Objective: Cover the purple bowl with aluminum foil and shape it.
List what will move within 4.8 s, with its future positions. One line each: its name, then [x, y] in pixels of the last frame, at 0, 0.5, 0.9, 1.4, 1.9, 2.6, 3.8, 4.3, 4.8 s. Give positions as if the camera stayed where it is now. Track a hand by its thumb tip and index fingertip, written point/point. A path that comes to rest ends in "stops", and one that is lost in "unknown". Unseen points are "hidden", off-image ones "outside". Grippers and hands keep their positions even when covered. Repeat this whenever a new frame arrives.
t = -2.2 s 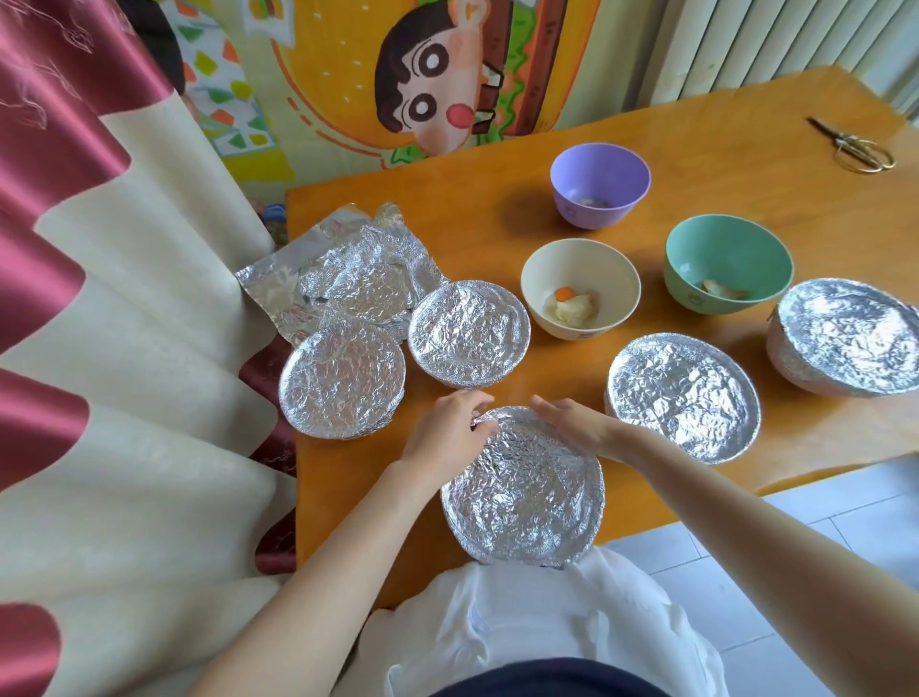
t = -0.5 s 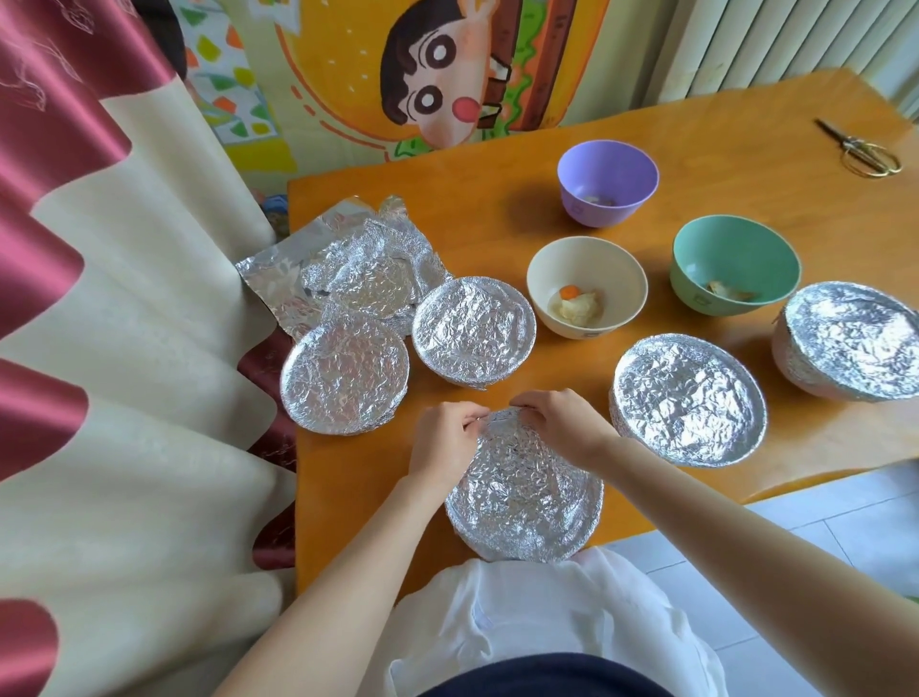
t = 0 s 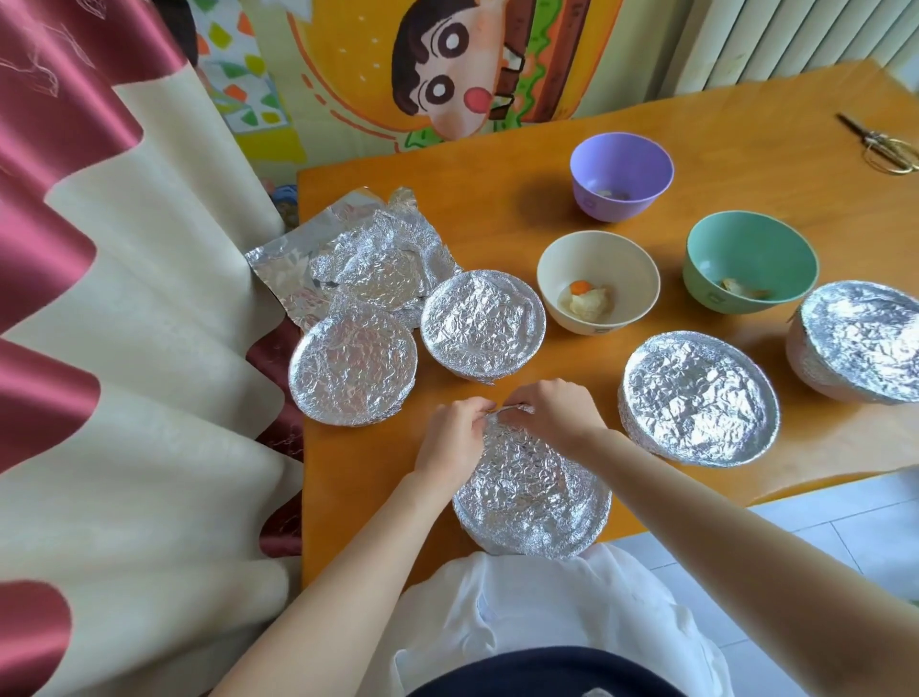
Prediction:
left hand: [482, 416]/[489, 394] [480, 419]/[494, 405] [486, 423]/[501, 407] [495, 419]/[509, 407] [485, 424]/[499, 406] [474, 434]/[493, 414] [473, 416]/[492, 401] [481, 415]/[498, 405] [504, 410]/[518, 410]
right hand: [497, 409]/[500, 401] [550, 411]/[546, 430] [533, 384]/[538, 415] [528, 384]/[541, 398] [525, 356]/[514, 402] [547, 387]/[565, 439] [513, 407]/[509, 423] [502, 392]/[512, 415] [521, 389]/[527, 422]

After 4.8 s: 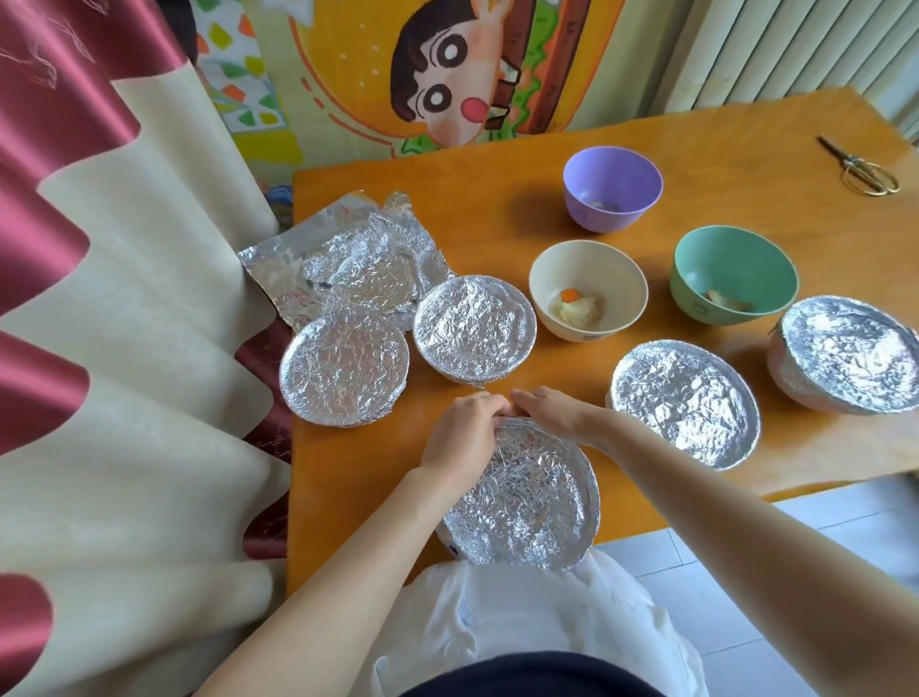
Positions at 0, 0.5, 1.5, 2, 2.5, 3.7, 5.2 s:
foil-covered purple bowl: [520, 494] [518, 492] [497, 471] [500, 488] [504, 486] [487, 487] [487, 481]
left hand: [494, 413]/[508, 414] [493, 416]/[510, 413] [460, 395]/[477, 387] [477, 416]/[494, 411] [480, 411]/[497, 409] [455, 414]/[472, 406] [453, 410]/[454, 392]
right hand: [511, 393]/[516, 425] [507, 375]/[516, 426] [497, 386]/[511, 411] [510, 367]/[492, 424] [527, 361]/[489, 419] [516, 417]/[529, 445] [530, 396]/[528, 414]

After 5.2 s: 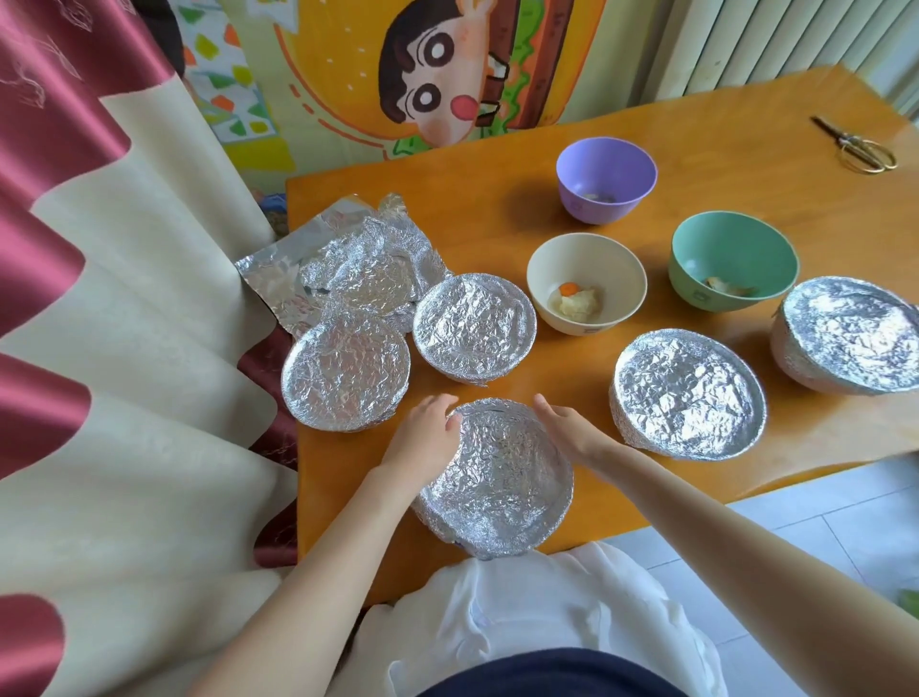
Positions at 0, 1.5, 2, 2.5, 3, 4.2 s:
foil-covered purple bowl: [494, 479] [516, 485] [500, 485] [495, 481] [494, 481] [487, 488]
left hand: [456, 410]/[456, 392] [494, 413]/[505, 397] [466, 419]/[475, 396] [459, 410]/[466, 389] [461, 410]/[468, 391] [452, 412]/[459, 398]
right hand: [533, 392]/[532, 410] [512, 349]/[493, 420] [536, 357]/[498, 414] [533, 407]/[528, 432] [529, 402]/[525, 438] [559, 449]/[565, 466]

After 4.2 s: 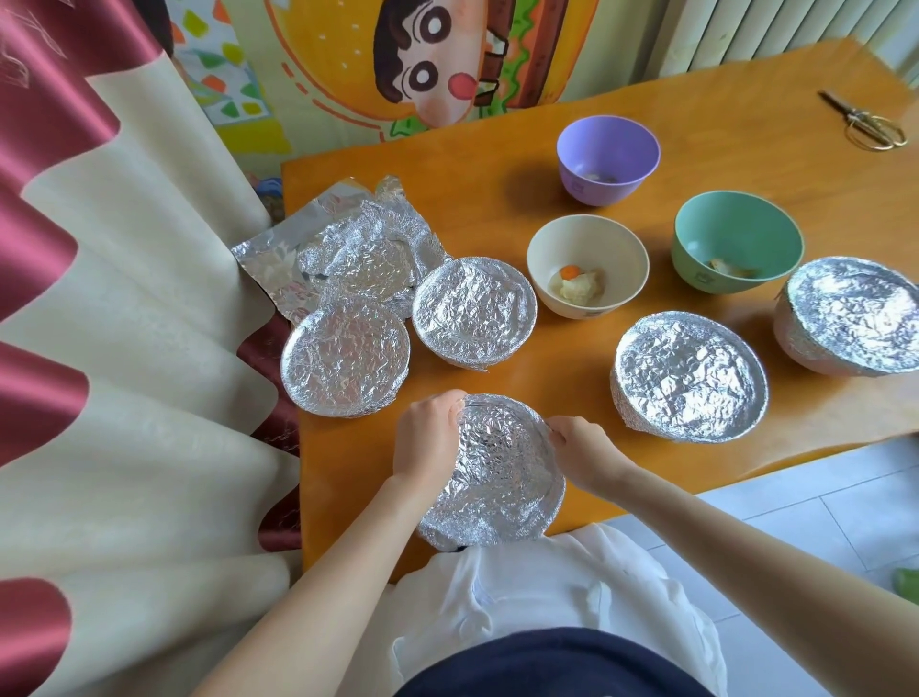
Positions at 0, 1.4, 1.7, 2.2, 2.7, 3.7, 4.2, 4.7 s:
foil-covered purple bowl: [488, 471] [503, 463] [509, 466] [515, 465] [516, 466] [525, 469] [528, 459] [508, 450]
left hand: [453, 397]/[459, 382] [451, 401]/[454, 384] [449, 406]/[459, 388] [464, 401]/[479, 388] [463, 403]/[477, 387] [475, 405]/[491, 392] [475, 406]/[464, 388] [455, 379]/[448, 385]
right hand: [560, 433]/[565, 449] [508, 384]/[499, 385] [513, 387]/[503, 388] [504, 386]/[490, 392] [490, 377]/[501, 403] [495, 359]/[517, 414] [529, 380]/[520, 386] [547, 382]/[534, 372]

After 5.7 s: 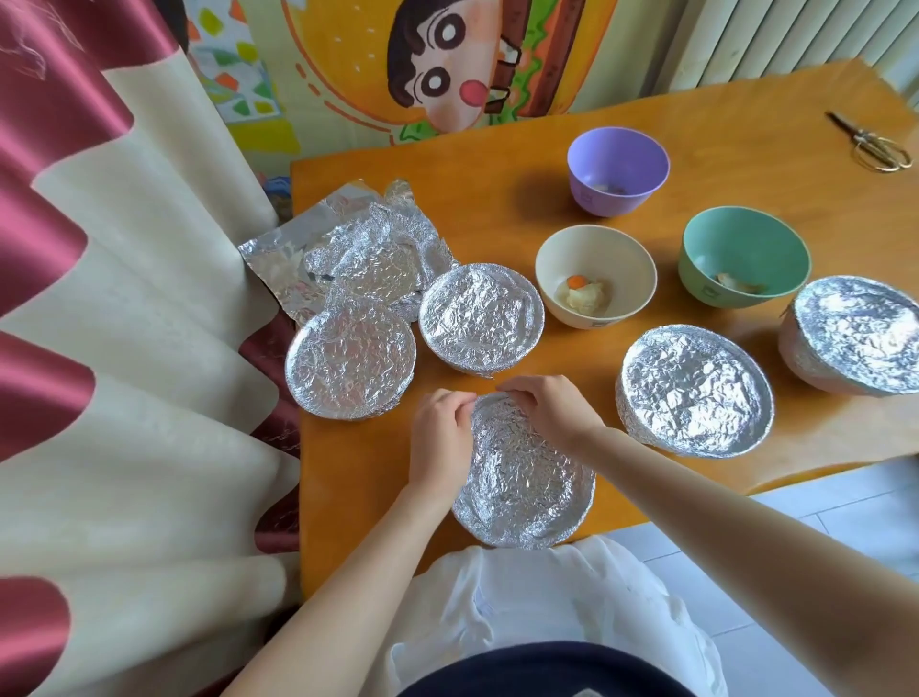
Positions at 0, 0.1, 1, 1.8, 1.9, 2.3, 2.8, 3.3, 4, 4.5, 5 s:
foil-covered purple bowl: [521, 470] [522, 471] [531, 478] [539, 475] [541, 474] [537, 466] [533, 473] [539, 455] [535, 487] [532, 499] [528, 500]
left hand: [463, 400]/[471, 390] [458, 402]/[471, 391] [479, 410]/[490, 403] [482, 418]/[491, 415] [486, 410]/[493, 401] [479, 413]/[469, 397] [476, 412]/[481, 407] [474, 419]/[474, 392] [467, 433]/[486, 403] [459, 450]/[479, 417] [451, 456]/[466, 418]
right hand: [509, 390]/[497, 385] [514, 389]/[500, 390] [499, 399]/[488, 405] [520, 400]/[490, 398] [528, 398]/[496, 391] [550, 387]/[523, 380] [509, 400]/[490, 403] [535, 377]/[515, 369] [507, 404]/[494, 408] [511, 414]/[507, 423] [512, 412]/[503, 418]

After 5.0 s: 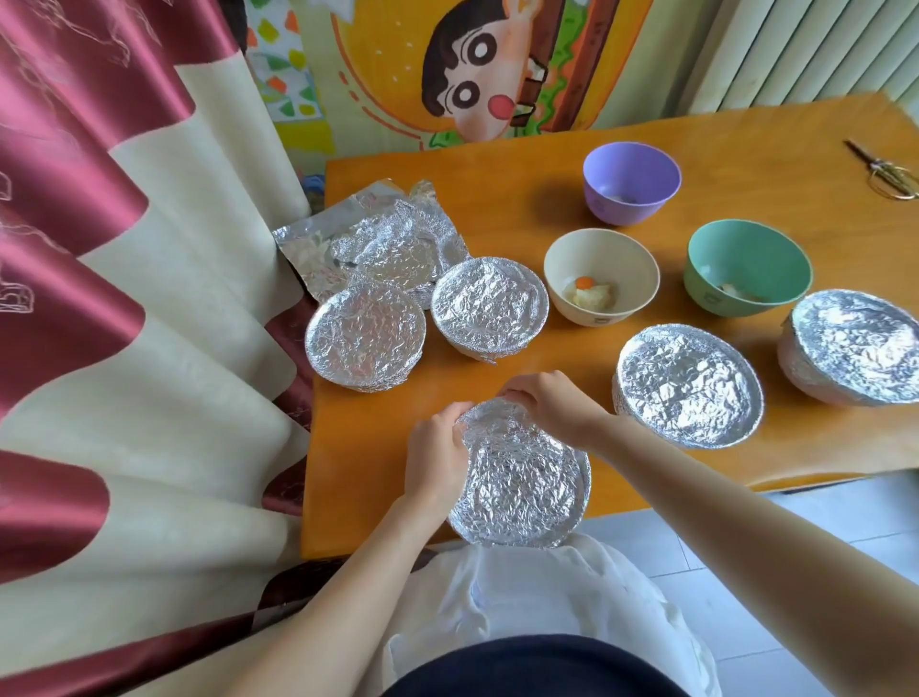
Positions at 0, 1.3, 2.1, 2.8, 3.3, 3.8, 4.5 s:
foil-covered purple bowl: [518, 473] [490, 444] [472, 463] [474, 449] [465, 450] [472, 434] [464, 446]
left hand: [450, 426]/[466, 393] [415, 417]/[422, 395] [427, 396]/[437, 391] [429, 382]/[441, 382] [414, 387]/[423, 382] [407, 391]/[413, 374] [466, 368]/[467, 365]
right hand: [510, 390]/[502, 398] [526, 382]/[528, 369] [481, 394]/[459, 397] [478, 376]/[479, 395] [494, 378]/[497, 397] [491, 356]/[501, 386] [525, 359]/[517, 384]

